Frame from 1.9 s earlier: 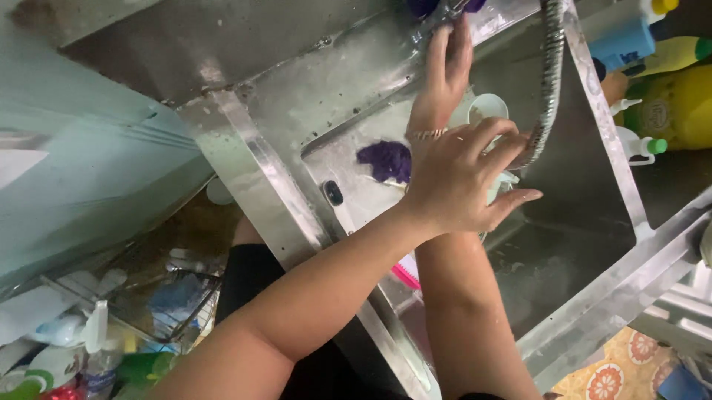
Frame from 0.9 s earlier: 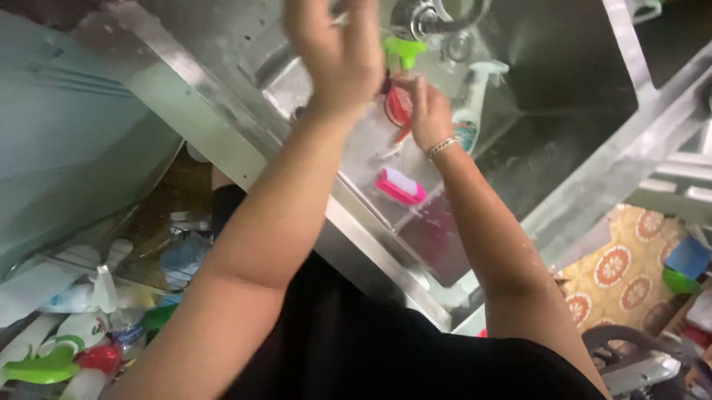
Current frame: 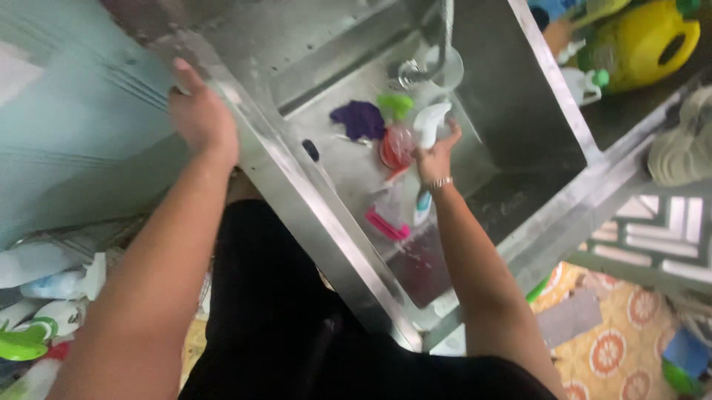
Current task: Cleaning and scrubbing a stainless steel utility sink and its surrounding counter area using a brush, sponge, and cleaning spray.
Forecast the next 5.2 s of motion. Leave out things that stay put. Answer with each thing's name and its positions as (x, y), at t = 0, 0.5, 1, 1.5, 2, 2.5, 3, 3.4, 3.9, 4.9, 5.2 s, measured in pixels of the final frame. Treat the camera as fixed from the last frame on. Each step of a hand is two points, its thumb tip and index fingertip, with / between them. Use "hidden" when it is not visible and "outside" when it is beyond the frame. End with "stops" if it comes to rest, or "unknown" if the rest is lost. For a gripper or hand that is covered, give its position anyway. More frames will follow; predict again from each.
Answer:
white cleaner spray bottle: (409, 178) (314, 136) (298, 115) (313, 122) (343, 162) (436, 170) (485, 130) (476, 131) (468, 145) (463, 178) (427, 207)
left hand: (175, 63)/(177, 89) (166, 65)/(188, 90) (165, 59)/(188, 87) (164, 55)/(188, 84) (169, 53)/(185, 80) (170, 42)/(184, 73) (168, 46)/(173, 72) (165, 44)/(174, 71) (163, 59)/(158, 65) (164, 50)/(174, 71) (178, 69)/(161, 64)
right hand: (416, 147)/(448, 123) (327, 59)/(328, 50) (315, 32)/(320, 31) (339, 30)/(338, 35) (340, 99)/(345, 91) (490, 108)/(477, 107) (545, 43)/(530, 51) (541, 48)/(524, 61) (544, 73)/(528, 82) (506, 115)/(501, 121) (438, 152)/(473, 156)

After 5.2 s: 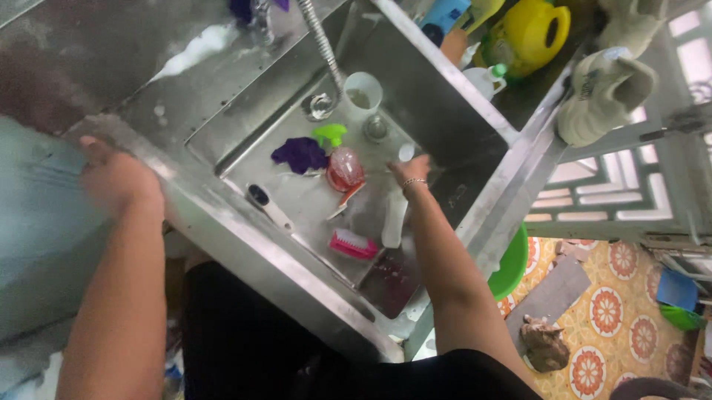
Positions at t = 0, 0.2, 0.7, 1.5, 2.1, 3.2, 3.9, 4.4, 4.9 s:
white cleaner spray bottle: (395, 211) (376, 190) stops
white handled scrub brush: (270, 208) (270, 208) (268, 203) (428, 32) (467, 67) (451, 29) outside outside outside
left hand: (108, 147)/(94, 147) (89, 132)/(113, 147) (88, 142)/(108, 153) (90, 150)/(91, 160) (83, 147)/(75, 162) (85, 132)/(90, 164) (86, 125)/(105, 154) (96, 121)/(106, 154) (95, 121)/(112, 148)
right hand: (390, 158)/(423, 153) (390, 140)/(415, 126) (280, 215)/(286, 202) (417, 48)/(426, 47) (460, 76)/(466, 79) (444, 49)/(454, 52) (299, 1)/outside outside outside

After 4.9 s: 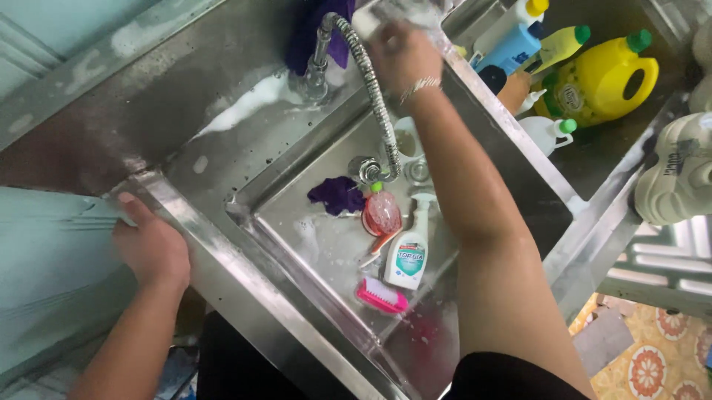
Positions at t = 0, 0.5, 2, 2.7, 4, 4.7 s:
white handled scrub brush: (368, 24) (367, 21) (247, 95) (207, 139) (220, 115) (225, 145)
left hand: (123, 195)/(139, 211) (122, 190)/(130, 209) (120, 188)/(154, 200) stops
right hand: (378, 41)/(385, 38) (387, 37)/(394, 29) (234, 117)/(251, 106) (214, 157)/(238, 127) (264, 108)/(245, 98) (256, 150)/(265, 131)

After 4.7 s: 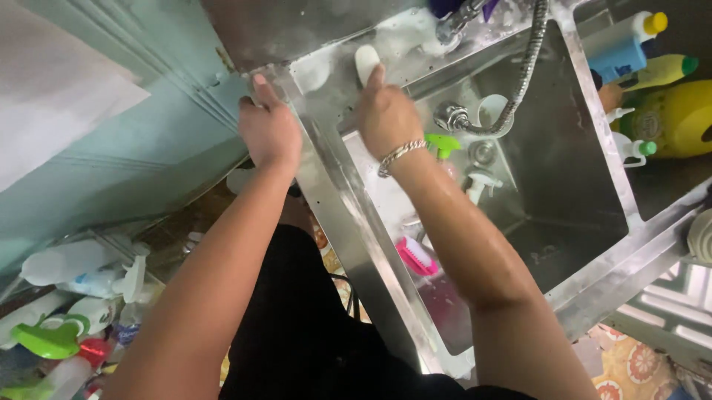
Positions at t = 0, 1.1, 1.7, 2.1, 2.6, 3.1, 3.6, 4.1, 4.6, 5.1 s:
white handled scrub brush: (368, 66) (421, 26) (406, 183) (403, 201) stops
flexible metal faucet hose with spray head: (526, 73) (526, 73) (526, 73) (526, 73) (526, 73) (526, 73) (526, 73) (514, 79) (505, 78) (514, 108)
left hand: (260, 74)/(267, 98) (258, 73)/(266, 101) (262, 72)/(268, 98) (260, 69)/(266, 97) (258, 68)/(266, 98) (259, 69)/(264, 96) (259, 67)/(264, 93) (259, 67)/(263, 97) (248, 70)/(249, 98) (246, 72)/(249, 99)
right hand: (374, 84)/(385, 69) (413, 48)/(417, 49) (420, 187)/(421, 188) (475, 61)/(480, 25) (460, 39)/outside (482, 43)/outside (484, 101)/(430, 123) (516, 84)/(508, 78) (513, 80)/(508, 83) (545, 116)/(528, 126)

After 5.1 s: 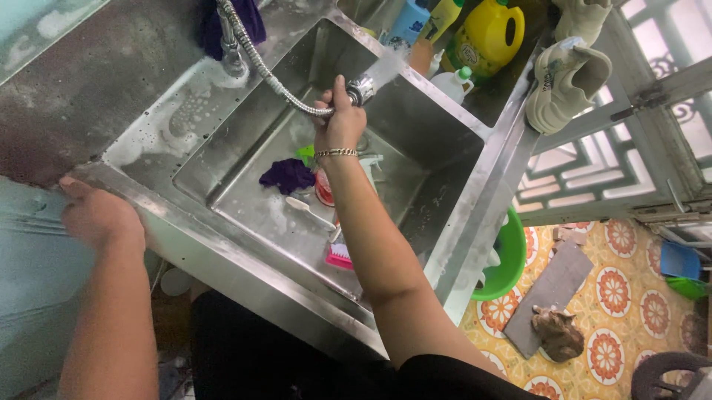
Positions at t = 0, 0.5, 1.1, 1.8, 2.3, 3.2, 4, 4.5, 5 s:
flexible metal faucet hose with spray head: (275, 86) (264, 89) (268, 68) (269, 68) (259, 71) (256, 82) (242, 77) stops
left hand: (62, 178)/(94, 198) (58, 176)/(91, 196) (60, 175)/(94, 196) (64, 173)/(102, 192) (62, 174)/(105, 191) (68, 174)/(107, 194) (73, 173)/(108, 192) (77, 172)/(115, 189) (77, 171)/(114, 189)
right hand: (340, 77)/(336, 92) (324, 90)/(323, 98) (290, 90)/(288, 95) (242, 98)/(239, 97) (233, 97)/(232, 98) (217, 98)/(213, 105) (200, 99)/(193, 107) (192, 102)/(189, 111) (192, 104)/(187, 113)

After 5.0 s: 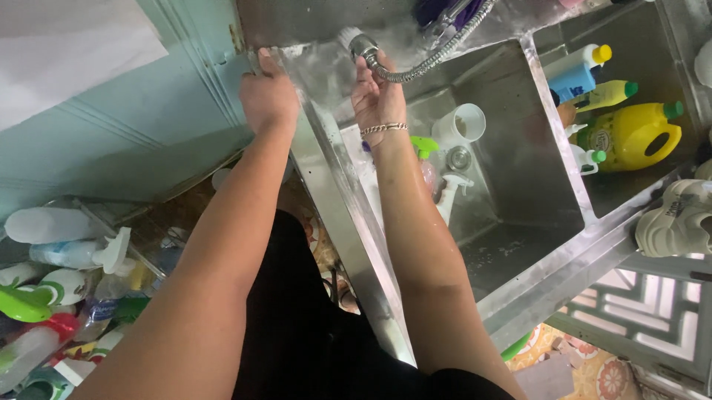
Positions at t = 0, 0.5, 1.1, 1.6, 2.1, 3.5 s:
flexible metal faucet hose with spray head: (437, 59) (432, 58) (431, 59) (426, 62) (432, 103) (424, 125)
left hand: (264, 50)/(269, 80) (263, 49)/(268, 79) (263, 47)/(269, 77) (283, 46)/(269, 73) (302, 61)/(267, 77) unknown
right hand: (383, 53)/(371, 57) (378, 50)/(365, 52) (377, 52)/(363, 54) (379, 53)/(366, 60) (407, 95)/(394, 87) (421, 166)/(429, 149)

